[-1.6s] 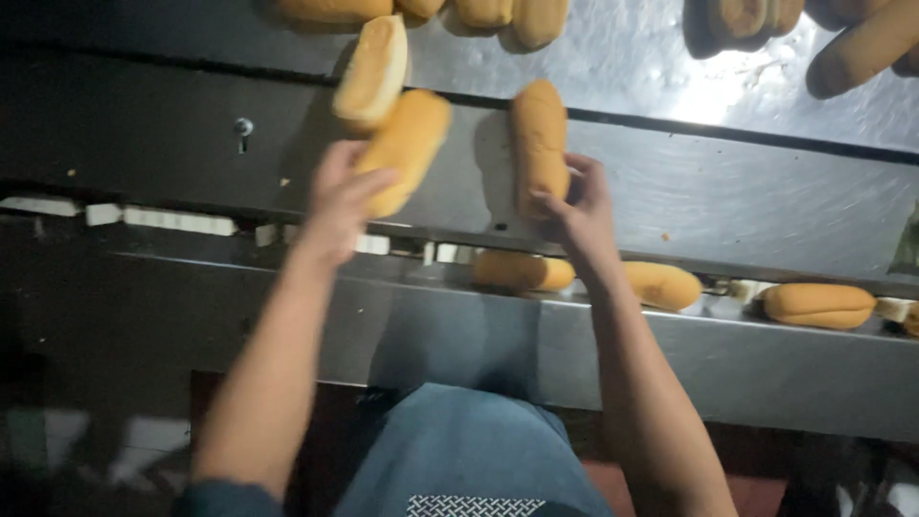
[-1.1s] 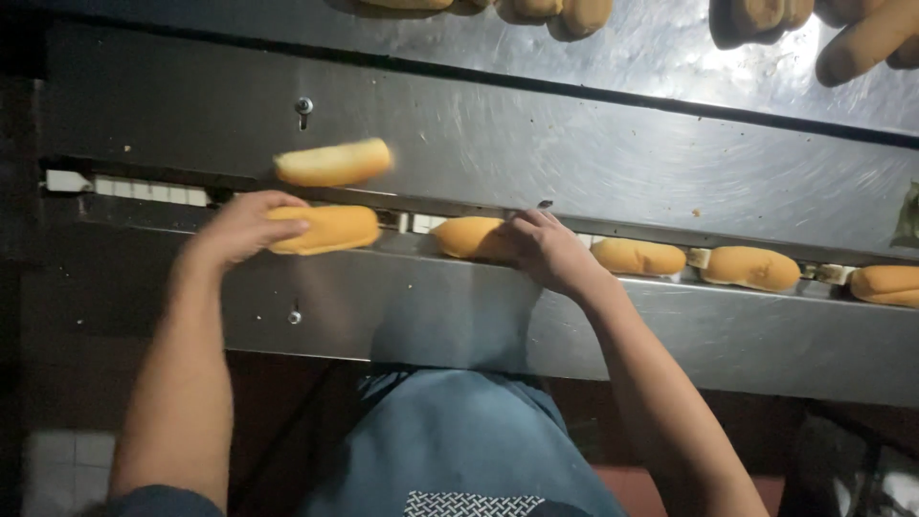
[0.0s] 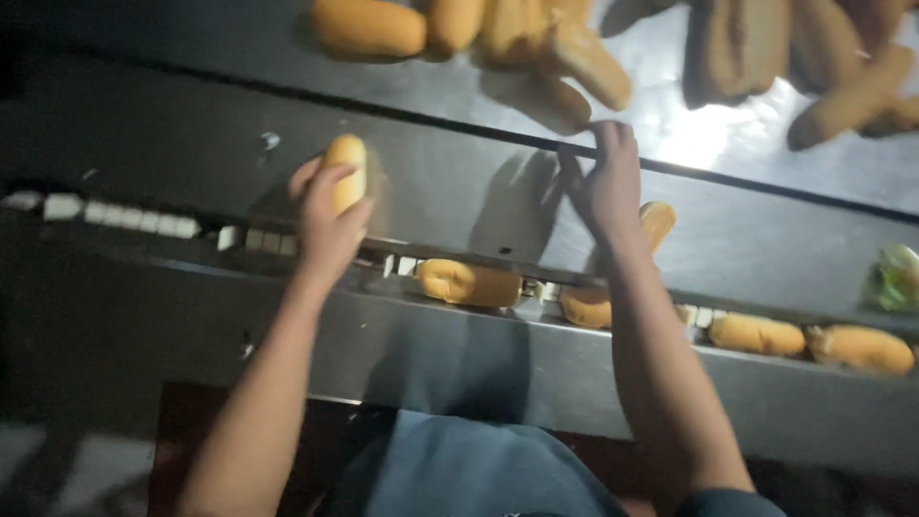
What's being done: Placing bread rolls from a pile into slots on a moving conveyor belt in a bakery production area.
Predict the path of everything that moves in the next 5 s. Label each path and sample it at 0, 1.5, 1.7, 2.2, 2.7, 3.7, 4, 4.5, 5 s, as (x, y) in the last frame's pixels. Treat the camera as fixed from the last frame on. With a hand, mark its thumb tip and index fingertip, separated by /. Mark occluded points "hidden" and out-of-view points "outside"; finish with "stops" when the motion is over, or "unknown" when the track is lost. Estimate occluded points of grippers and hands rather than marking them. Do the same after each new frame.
pale-sided bread roll: (345, 172) (798, 336) stops
pale-sided bread roll: (589, 65) (589, 65) (589, 65) (554, 203) (428, 296) (837, 375) stops
golden bread roll: (369, 26) (369, 26) (369, 26) (373, 130) (312, 264) (680, 316) stops
golden bread roll: (454, 22) (454, 22) (454, 22) (454, 22) (454, 22) (457, 32) (439, 83) (385, 250) (345, 258)
creased bread roll: (510, 29) (510, 29) (510, 29) (510, 29) (510, 29) (510, 29) (496, 88) (430, 259) (396, 268)
dented bread roll: hidden (557, 55) (557, 55) (557, 55) (557, 55) (557, 55) (542, 56) (465, 276) (596, 309)
left hand: (368, 201)/(350, 166) (431, 247)/(433, 216) (403, 93)/(399, 40) (385, 152)/(362, 122) (311, 293)/(309, 251) (468, 33)/(417, 1) (467, 118)/(425, 95) (389, 259)/(394, 254) (350, 287)/(354, 255)
right hand: (561, 152)/(584, 127) (586, 254)/(592, 217) (611, 145)/(620, 82) (563, 243)/(574, 197) (454, 313)/(453, 275) (608, 206)/(622, 176) (549, 73)/(580, 37) (467, 293)/(471, 264) (592, 296)/(613, 272)

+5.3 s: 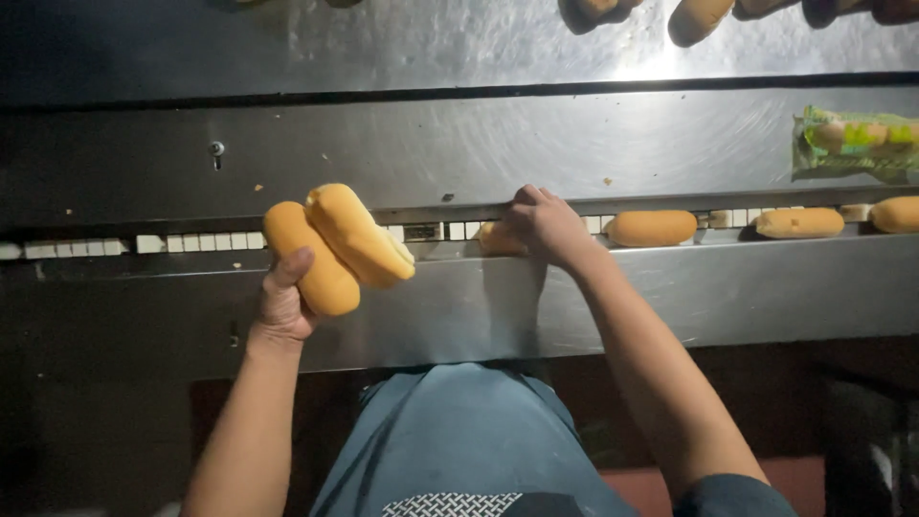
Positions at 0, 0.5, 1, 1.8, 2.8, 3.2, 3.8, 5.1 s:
golden bread roll: (310, 258) (447, 270) (405, 220) (711, 217) (711, 217) (711, 217) (711, 217) hidden
creased bread roll: (359, 234) (537, 235) (512, 228) (858, 207) (858, 207) (858, 207) (858, 207) hidden
dented bread roll: (505, 238) (652, 213) (652, 213) (652, 213) (652, 213) hidden hidden hidden
golden bread roll: hidden hidden hidden outside (310, 215) (480, 210) (701, 178) (701, 178)
golden bread roll: hidden hidden hidden outside (486, 184) (602, 185) (794, 173) (759, 170)
pale-sided bread roll: hidden hidden hidden outside (480, 225) (549, 234) (525, 201) (679, 214)
left hand: (321, 247)/(318, 212) (464, 266)/(451, 251) (409, 242)/(393, 198) (386, 70)/(351, 12) (350, 238)/(345, 209) (451, 223)/(443, 205) (474, 181)/(475, 177) (392, 184)/(370, 150)
right hand: (516, 235)/(511, 219) (531, 220)/(543, 196) (516, 247)/(512, 212) (592, 56)/(617, 4) (548, 220)/(509, 206) (622, 214)/(568, 204) (714, 187)/(739, 160) (583, 23)/outside

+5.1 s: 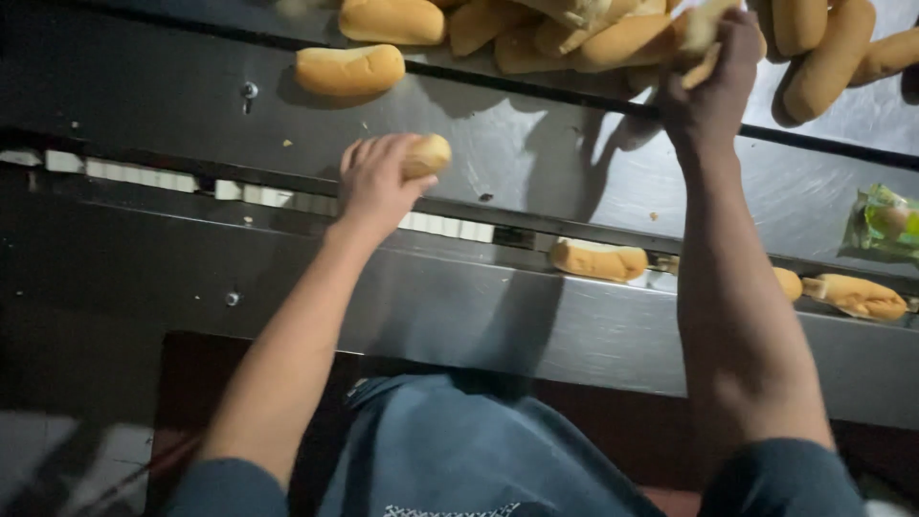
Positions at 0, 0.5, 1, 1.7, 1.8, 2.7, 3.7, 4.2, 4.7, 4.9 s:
dented bread roll: (704, 36) (556, 196) (631, 251) (758, 289) (758, 289) (758, 289) (758, 289) hidden hidden hidden
golden bread roll: (421, 155) (432, 264) (678, 257) (648, 312) (655, 309) (817, 237) outside stops
pale-sided bread roll: hidden (487, 265) (579, 254) (679, 320) (660, 314) (797, 267) outside outside hidden hidden
creased bread roll: hidden hidden hidden hidden hidden hidden (515, 210) (561, 222) (676, 207) (676, 207)
golden bread roll: hidden (703, 82) (703, 82) (703, 82) (703, 82) (703, 82) (697, 223) (804, 200) stops
golden bread roll: (830, 60) (830, 60) (830, 60) (830, 60) (830, 60) (830, 60) (830, 60) (830, 60) (769, 22) (714, 114)
pale-sided bread roll: (349, 69) (349, 69) (349, 69) (349, 69) (349, 69) (349, 69) (349, 69) (349, 69) (349, 69) (370, 66)
left hand: (433, 181)/(417, 140) (448, 261)/(448, 188) (436, 217)/(429, 188) (571, 265)/(566, 251) (561, 258)/(557, 240) (638, 245)/(631, 211) (411, 213)/(404, 211) (494, 238)/(477, 219) (461, 139)/(443, 119) (392, 103)/(357, 38)
right hand: (682, 61)/(710, 30) (605, 229)/(586, 206) (596, 272)/(617, 234) (597, 301)/(591, 263) (591, 306)/(593, 274) (736, 296)/(740, 278) (665, 270)/(658, 230) (708, 258)/(710, 226) (767, 41)/(770, 35) (705, 150)/(738, 125)

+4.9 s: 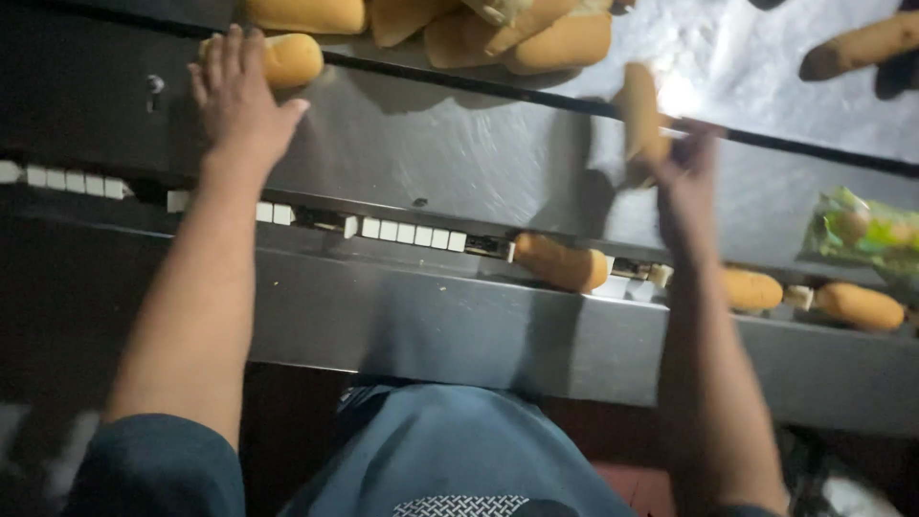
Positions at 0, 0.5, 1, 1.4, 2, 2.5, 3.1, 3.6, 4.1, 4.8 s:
creased bread roll: (560, 261) (560, 261) (712, 297) (895, 357) (895, 357) (895, 357) hidden hidden hidden hidden
golden bread roll: (642, 122) (551, 269) (790, 313) (790, 313) (790, 313) (790, 313) (790, 313) (790, 313) hidden hidden
pale-sided bread roll: (267, 60) (283, 174) (436, 246) outside stops
golden bread roll: (304, 13) (304, 13) (304, 13) (304, 13) (341, 117) (385, 255) (895, 313) stops
torn bread roll: hidden hidden hidden hidden (551, 110) (519, 284) (825, 314) (767, 320) (867, 371) (867, 371)
pale-sided bread roll: hidden hidden hidden hidden (491, 48) (491, 48) (585, 150) (389, 220) (433, 258) (449, 243)
golden bread roll: (560, 43) (560, 43) (560, 43) (560, 43) (579, 62) (550, 254) (550, 254) (550, 254) (637, 306) (586, 267)
left hand: (301, 100)/(252, 27) (313, 200)/(286, 155) (429, 264)/(432, 229) (480, 215)/(477, 182) (352, 119)/(319, 98) (395, 266)/(398, 230) (588, 151)/(572, 146) (402, 236)/(377, 210) (425, 281)/(421, 241) (426, 252)/(446, 235)
right hand: (643, 156)/(678, 129) (582, 296)/(603, 251) (708, 314)/(715, 278) (790, 268)/(798, 245) (535, 135)/(530, 116) (550, 258)/(545, 227) (673, 274)/(666, 248) (705, 299)/(728, 301) (604, 295)/(608, 254) (582, 267)/(584, 272)

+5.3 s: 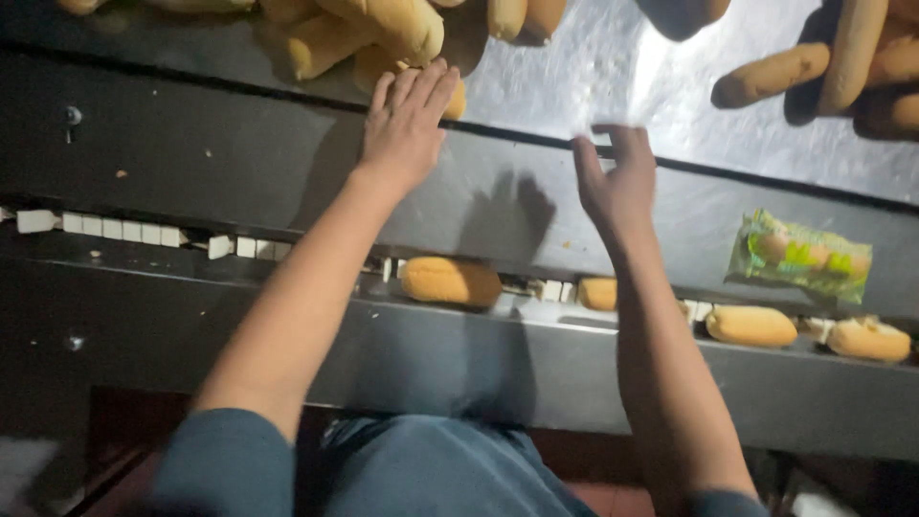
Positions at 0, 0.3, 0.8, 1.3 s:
golden bread roll: (424, 86) (421, 146) (268, 276) (384, 280)
golden bread roll: (543, 17) (548, 3) (472, 280) (529, 300)
left hand: (438, 129)/(453, 73) (443, 169)/(430, 123) (268, 269)/(256, 230) (400, 299)/(399, 257)
right hand: (582, 138)/(593, 132) (523, 20)/outside (508, 320)/(512, 258) (567, 318)/(549, 271)

